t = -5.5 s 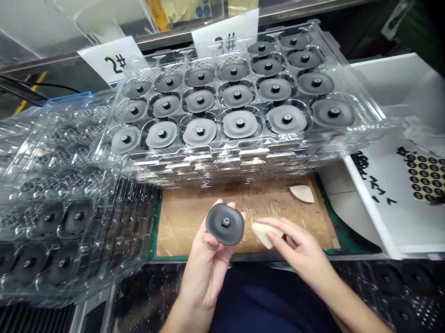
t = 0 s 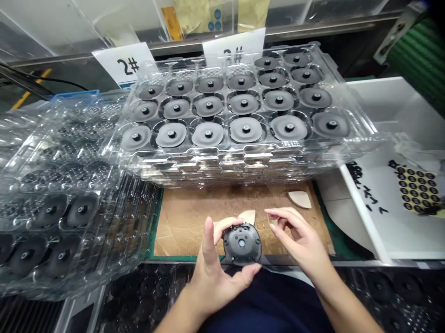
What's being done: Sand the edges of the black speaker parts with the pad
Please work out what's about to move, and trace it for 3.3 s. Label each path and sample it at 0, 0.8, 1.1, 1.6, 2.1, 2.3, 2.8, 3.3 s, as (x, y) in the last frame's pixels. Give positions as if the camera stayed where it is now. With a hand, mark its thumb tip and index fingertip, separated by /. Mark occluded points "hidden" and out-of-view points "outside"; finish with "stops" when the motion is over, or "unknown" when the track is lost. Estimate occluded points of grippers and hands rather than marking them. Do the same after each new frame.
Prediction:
black speaker part: (242, 244) (264, 288) (278, 279) (287, 304) (277, 283) (271, 278) (271, 273) (277, 280)
left hand: (248, 264)/(209, 219) (282, 330)/(238, 219) (291, 329)/(247, 224) outside/(266, 225) (292, 326)/(252, 229) (283, 303)/(250, 238) (269, 281)/(285, 286) (282, 292)/(269, 273)
right hand: (272, 225)/(264, 215) (281, 309)/(281, 298) (312, 312)/(313, 290) (303, 328)/(294, 310) (299, 297)/(301, 294) (294, 282)/(292, 281) (281, 275)/(288, 279) (293, 283)/(303, 284)

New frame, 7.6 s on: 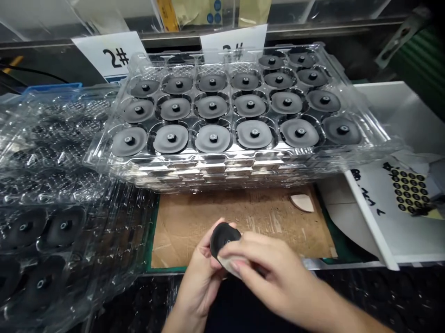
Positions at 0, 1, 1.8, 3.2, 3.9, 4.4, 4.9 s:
black speaker part: (225, 240) (242, 232) (242, 233) (236, 230) (245, 238) (266, 260) hidden
cream wedge-shaped sanding pad: (230, 265) (283, 241) (279, 219) (262, 215) (259, 261) (291, 255) hidden
left hand: (229, 249)/(226, 223) (233, 241)/(233, 211) (238, 242)/(234, 215) (238, 242)/(225, 216) (254, 247)/(242, 220) (266, 277)/(252, 224) unknown
right hand: (228, 250)/(212, 253) (283, 233)/(269, 230) (277, 217)/(271, 211) (263, 221)/(255, 220) (259, 248)/(241, 245) (296, 262)/(274, 255) unknown

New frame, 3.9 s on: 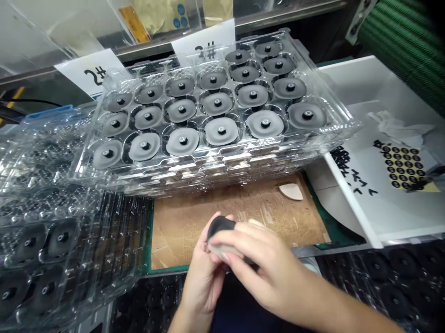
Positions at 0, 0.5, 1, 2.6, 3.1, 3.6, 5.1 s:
black speaker part: (221, 231) (234, 250) hidden (228, 284) (210, 252) (215, 257) (220, 225)
cream wedge-shaped sanding pad: (222, 252) (252, 243) hidden (208, 262) (225, 248) (229, 247) (204, 246)
left hand: (227, 239)/(222, 215) (227, 265)/(227, 218) unknown
right hand: (223, 240)/(207, 238) (256, 249)/(237, 245) unknown

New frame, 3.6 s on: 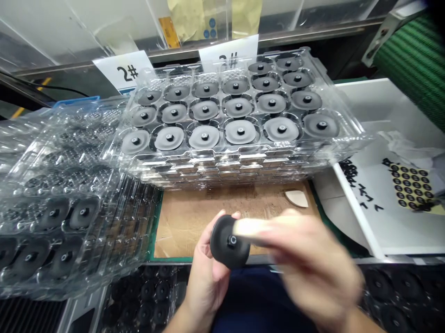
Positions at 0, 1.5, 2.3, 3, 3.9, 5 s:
black speaker part: (230, 241) (234, 216) (241, 256) (235, 240) (231, 257) (229, 246)
cream wedge-shaped sanding pad: (249, 228) (222, 230) (227, 226) (233, 224) (225, 243) (270, 284)
left hand: (221, 271)/(221, 217) (234, 244)/(236, 215) (230, 249)/(247, 222) (233, 234)/(236, 214) (236, 249)/(240, 232) (222, 268)/(227, 222)
right hand: (273, 240)/(255, 228) (239, 235)/(221, 227) (243, 229)/(225, 233) (252, 227)/(238, 219) (234, 242)/(216, 255) (274, 279)/(257, 275)

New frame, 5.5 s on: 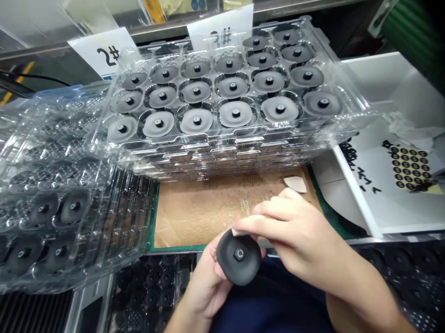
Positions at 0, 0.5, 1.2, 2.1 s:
black speaker part: (238, 256) (236, 261) (223, 224) hidden
cream wedge-shaped sanding pad: (240, 231) (206, 239) (210, 238) (209, 253)
left hand: (228, 266)/(242, 232) (226, 250)/(230, 212) (220, 239)/(220, 212) unknown
right hand: (246, 227)/(226, 234) (235, 235)/(211, 246) (227, 234)/(212, 229) (232, 240)/(212, 246)

